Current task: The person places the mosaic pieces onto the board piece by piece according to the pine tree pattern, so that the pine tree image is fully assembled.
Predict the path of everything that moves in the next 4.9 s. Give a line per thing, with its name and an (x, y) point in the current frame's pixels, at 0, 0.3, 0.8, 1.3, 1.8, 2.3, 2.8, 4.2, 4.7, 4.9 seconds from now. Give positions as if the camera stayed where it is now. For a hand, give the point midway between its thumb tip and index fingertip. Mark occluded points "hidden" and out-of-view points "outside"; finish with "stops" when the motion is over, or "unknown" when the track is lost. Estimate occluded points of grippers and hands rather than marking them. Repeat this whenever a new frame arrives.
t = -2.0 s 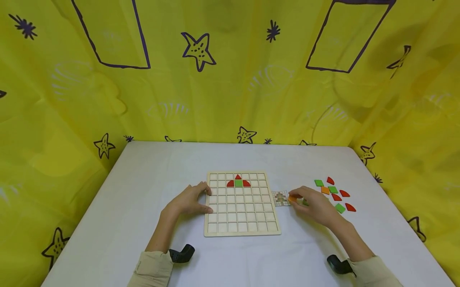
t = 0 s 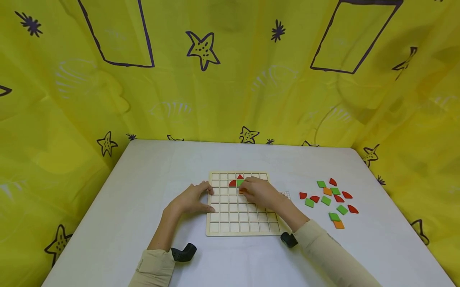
green square tile: (310, 203) (310, 203) (310, 203) (310, 203) hidden hidden hidden (308, 205) (293, 199) (283, 197)
right hand: (244, 193) (242, 193) (246, 193) (261, 195) (276, 194) (292, 194) (304, 199) (308, 209) (294, 202) (284, 200)

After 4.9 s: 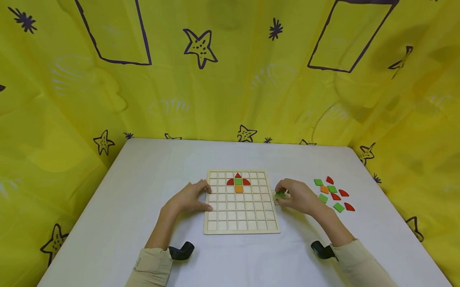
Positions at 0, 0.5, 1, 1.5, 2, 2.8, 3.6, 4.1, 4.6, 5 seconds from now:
green square tile: (280, 195) (259, 191) (250, 189) stops
right hand: (281, 198) (260, 194) (252, 192) (246, 191) (243, 192) (252, 195) (277, 197) (293, 199) (309, 201) (320, 202)

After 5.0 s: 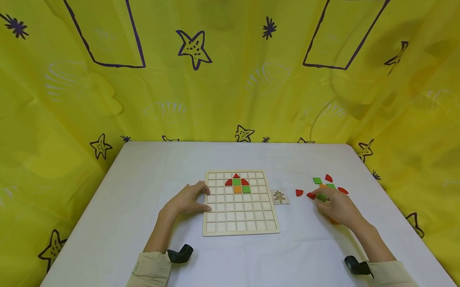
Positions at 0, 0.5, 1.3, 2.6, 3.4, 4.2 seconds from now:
green square tile: (322, 198) (323, 198) (314, 195) (259, 187) (240, 190) (238, 190)
right hand: (319, 201) (324, 201) (316, 197) (261, 189) (241, 191) (239, 192)

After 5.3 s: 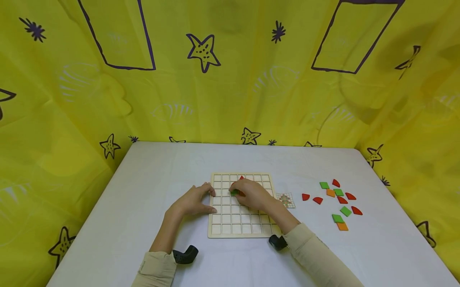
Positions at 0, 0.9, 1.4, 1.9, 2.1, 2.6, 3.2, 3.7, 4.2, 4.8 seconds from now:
red quarter-circle tile: (318, 200) (318, 200) (318, 200) (318, 200) (318, 200) (318, 200) (318, 200) (313, 198) (295, 193) (274, 191)
right hand: (236, 195) (259, 199) (273, 200) (289, 200) (296, 200) (313, 202) (319, 204) (312, 201) (296, 196) (274, 195)

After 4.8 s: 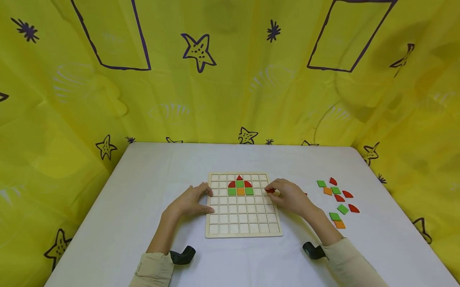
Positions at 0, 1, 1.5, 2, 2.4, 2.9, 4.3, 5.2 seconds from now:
red quarter-circle tile: (271, 191) (258, 192) stops
red quarter-circle tile: (305, 195) (305, 195) (305, 195) (304, 195) (303, 195) (302, 195) (288, 187) (253, 188)
right hand: (271, 194) (257, 195) (269, 198) (287, 197) (301, 197) (303, 196) (288, 190) (254, 191)

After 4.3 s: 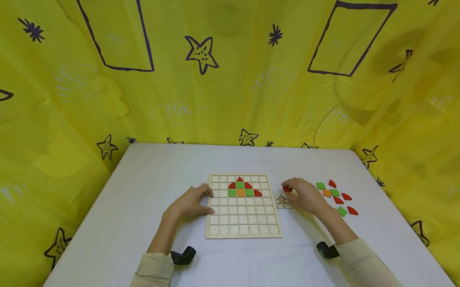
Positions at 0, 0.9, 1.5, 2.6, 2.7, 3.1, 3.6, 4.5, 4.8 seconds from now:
red quarter-circle tile: (287, 188) (253, 189) (237, 190) (224, 194) stops
right hand: (288, 192) (254, 192) (239, 194) (226, 197) (226, 198) (225, 197) (225, 196) (246, 202) (255, 203)

